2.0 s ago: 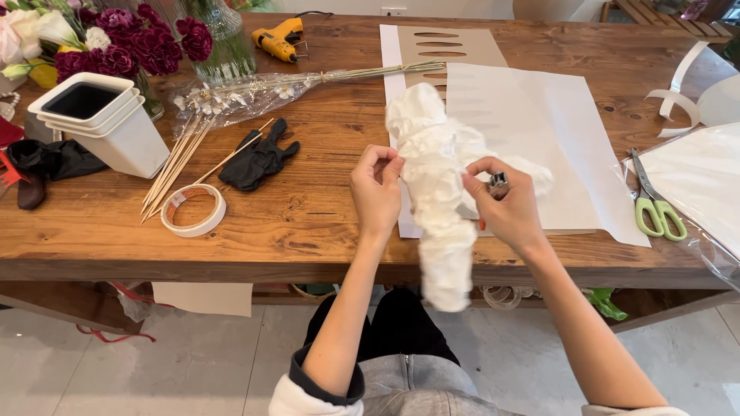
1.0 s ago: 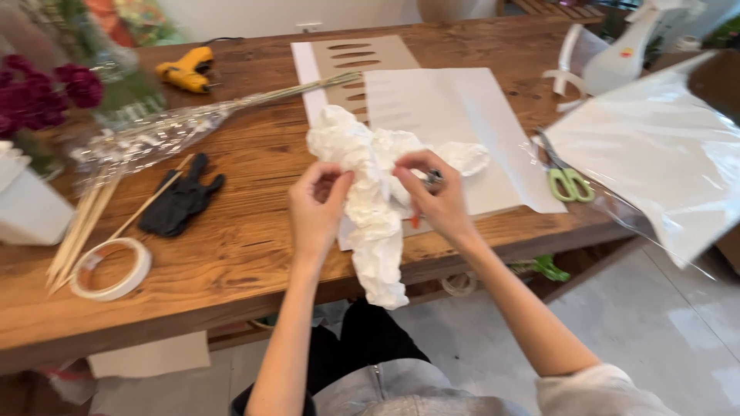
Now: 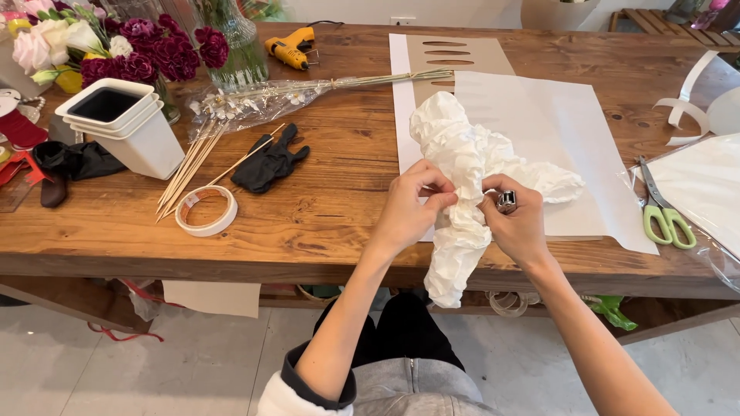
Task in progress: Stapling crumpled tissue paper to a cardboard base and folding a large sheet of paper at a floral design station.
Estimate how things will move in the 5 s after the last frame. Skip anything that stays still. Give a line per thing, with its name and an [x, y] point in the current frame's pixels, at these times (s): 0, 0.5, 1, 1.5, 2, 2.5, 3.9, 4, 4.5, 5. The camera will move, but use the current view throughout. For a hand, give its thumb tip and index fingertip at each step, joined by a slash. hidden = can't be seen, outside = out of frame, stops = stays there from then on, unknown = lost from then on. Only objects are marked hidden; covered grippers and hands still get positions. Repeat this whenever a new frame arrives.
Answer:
crumpled white tissue paper strip: [462, 176] [465, 176] [459, 170] [443, 169] [456, 167] [460, 164] [442, 167] [439, 168] [443, 166] [430, 194]
orange and metal stapler: [506, 202] [526, 195] [501, 190] [526, 195] [498, 211] [510, 206] [491, 207] [485, 207] [474, 239] [517, 268]
left hand: [457, 197]/[454, 191] [434, 180]/[430, 185] [447, 192]/[438, 189] [419, 173]/[418, 183] [429, 178]/[427, 185] [462, 203]/[456, 187] [442, 210]/[428, 210] [432, 206]/[425, 212] [415, 196]/[414, 203] [354, 232]/[361, 223]
right hand: [479, 192]/[478, 193] [492, 180]/[495, 185] [477, 168]/[479, 173] [497, 173]/[490, 176] [470, 202]/[470, 201] [483, 186]/[481, 191] [470, 185]/[470, 192] [471, 183]/[470, 190] [440, 233]/[443, 235] [484, 272]/[495, 273]

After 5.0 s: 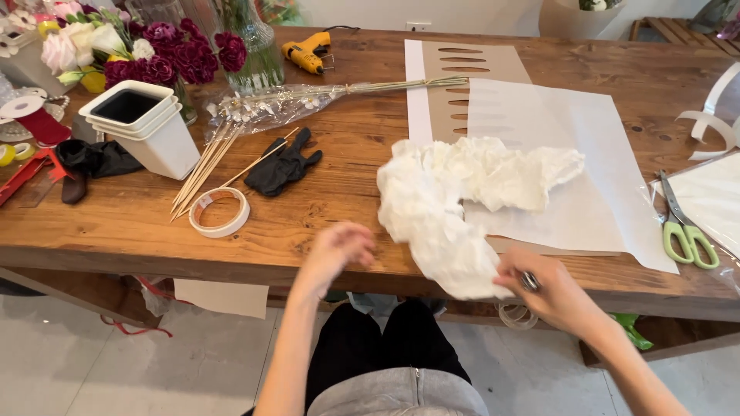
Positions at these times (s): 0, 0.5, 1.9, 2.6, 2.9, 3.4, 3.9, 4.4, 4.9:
crumpled white tissue paper strip: [442, 202] [471, 225] [488, 267] [514, 260] [514, 255] [499, 254] [493, 259] [498, 260] [494, 266]
orange and metal stapler: [528, 281] [583, 298] [534, 255] [566, 256] [570, 262] [552, 270] [542, 239] [553, 248] [566, 229]
left hand: [364, 237]/[371, 228] [421, 194]/[412, 191] [480, 237]/[479, 238] [493, 249]/[489, 259] [489, 257]/[483, 269] [479, 205]/[475, 204] [467, 201]/[466, 211] [469, 200]/[461, 197] [476, 202]/[467, 202]
right hand: [495, 283]/[505, 285] [546, 301]/[534, 295] [508, 244]/[502, 242] [527, 250]/[528, 246] [538, 254]/[540, 249] [516, 253]/[513, 258] [503, 223]/[505, 222] [513, 231]/[514, 237] [543, 203]/[516, 205]

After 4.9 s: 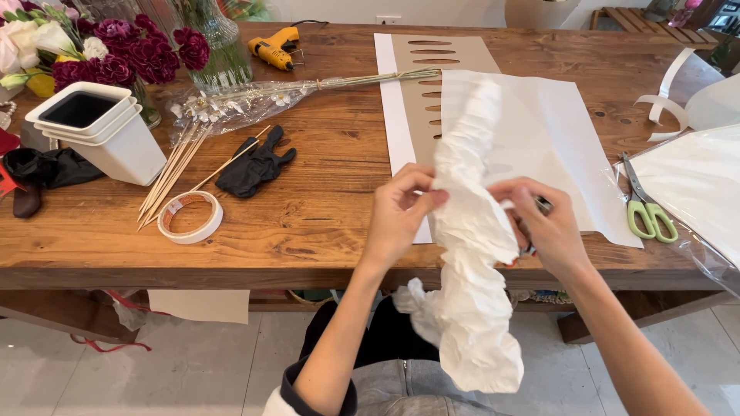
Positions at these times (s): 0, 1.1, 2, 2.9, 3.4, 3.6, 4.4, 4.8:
crumpled white tissue paper strip: [472, 254] [490, 255] [494, 270] [480, 279] [453, 282] [475, 288] [518, 269] [413, 183]
orange and metal stapler: [538, 214] [531, 224] [535, 220] [529, 211] [532, 198] [535, 195] [573, 185] [627, 252]
left hand: [451, 193]/[443, 193] [458, 169]/[453, 180] [455, 174]/[453, 173] [462, 169]/[450, 177] [460, 158]/[454, 161] [475, 148]/[480, 138] [521, 122]/[527, 136] [354, 29]/[362, 40]
right hand: [515, 190]/[490, 193] [520, 171]/[504, 174] [530, 154]/[512, 170] [503, 160]/[494, 155] [499, 166]/[496, 176] [502, 161]/[503, 173] [543, 135]/[541, 149] [608, 191]/[571, 193]

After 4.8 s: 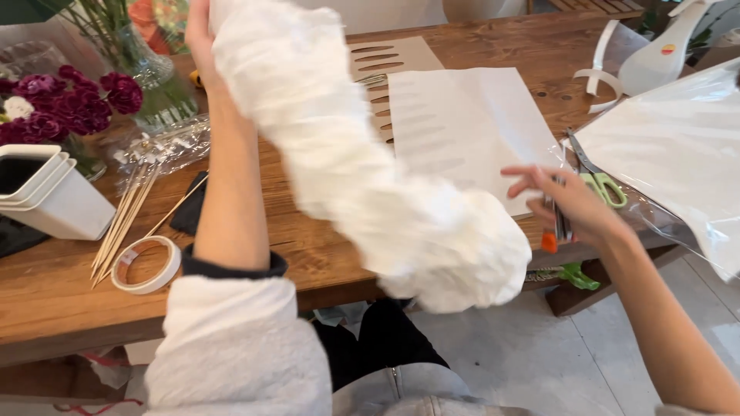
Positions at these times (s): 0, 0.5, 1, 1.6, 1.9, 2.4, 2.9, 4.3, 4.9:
crumpled white tissue paper strip: [364, 185] [309, 225] [298, 207] [355, 143] [330, 161] [331, 180] [339, 176] [355, 170] [346, 167]
orange and metal stapler: [558, 217] [436, 263] [408, 258] [469, 134] [444, 144] [425, 197] [414, 232] [389, 224] [378, 194]
left hand: [275, 45]/[287, 54] [252, 138]/[267, 160] [277, 138]/[271, 131] [298, 110]/[289, 105] [310, 89]/[322, 79] [336, 141]/[358, 137] [349, 132]/[347, 114] [356, 119]/[361, 113] [361, 127]/[346, 122]
right hand: [530, 164]/[503, 170] [402, 276]/[399, 243] [377, 248]/[374, 235] [455, 126]/[449, 121] [435, 166]/[414, 152] [417, 223]/[395, 201] [403, 240]/[400, 239] [383, 259]/[389, 230] [381, 219]/[390, 215]

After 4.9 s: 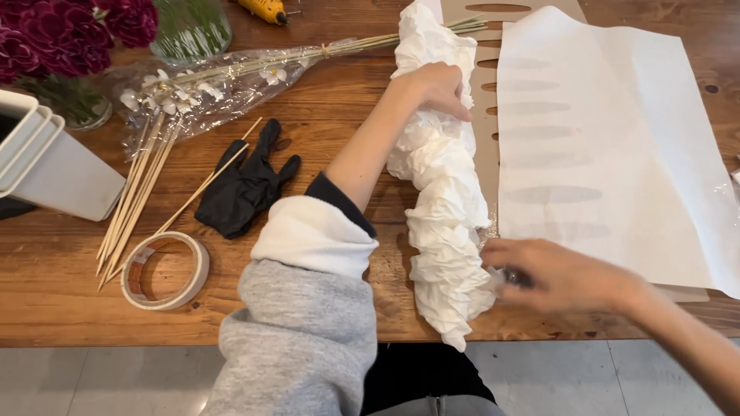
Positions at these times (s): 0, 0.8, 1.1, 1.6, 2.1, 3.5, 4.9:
crumpled white tissue paper strip: [442, 185] [438, 182] [437, 181] [434, 181] [433, 179] [359, 151] [359, 151]
orange and metal stapler: [517, 277] [554, 259] [563, 262] [566, 263] [499, 255] [290, 308] [290, 308]
large white paper sheet: [607, 150] [607, 150] [607, 150] [607, 150] [607, 150] [613, 158] outside
slotted brown cardboard base: [488, 133] [488, 133] [488, 133] [488, 133] [488, 133] [533, 235] [546, 191]
left hand: [469, 122]/[448, 112] [468, 131]/[457, 111] [465, 134]/[454, 114] [466, 136]/[463, 90] [487, 117]/[479, 101] [523, 347]/[542, 331] [549, 340]/[590, 329]
right hand: [491, 287]/[507, 285] [477, 276]/[457, 213] [484, 271]/[451, 203] [482, 269]/[457, 202] [482, 270]/[470, 201] [656, 292]/[656, 250] outside

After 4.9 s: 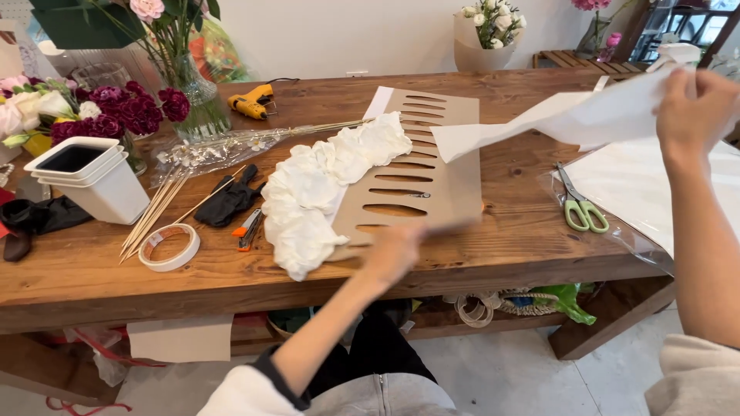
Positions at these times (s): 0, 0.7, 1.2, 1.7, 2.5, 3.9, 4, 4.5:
large white paper sheet: [584, 118] [469, 127] [469, 127] [469, 127] [466, 119] hidden hidden [398, 188]
slotted brown cardboard base: [410, 173] [397, 182] [370, 220] [382, 215] [382, 215] [396, 183] [394, 184] [505, 163]
orange-handled scissors: hidden [457, 208] [602, 229] [591, 184] hidden [611, 193] stops
white flower stems in cellophane: [237, 146] [237, 146] [237, 146] [256, 145] [254, 125] stops
left hand: [409, 241]/[431, 231] [380, 213]/[397, 218] [281, 295]/[301, 289] [285, 119]/[286, 118] [395, 205]/[410, 201] [359, 253]/[388, 245] [363, 254]/[387, 245] [349, 277]/[315, 250]
right hand: [684, 69]/[668, 103] [449, 214]/[453, 196] [610, 248]/[590, 226] [547, 193]/[551, 173] [466, 176]/[476, 160] unknown

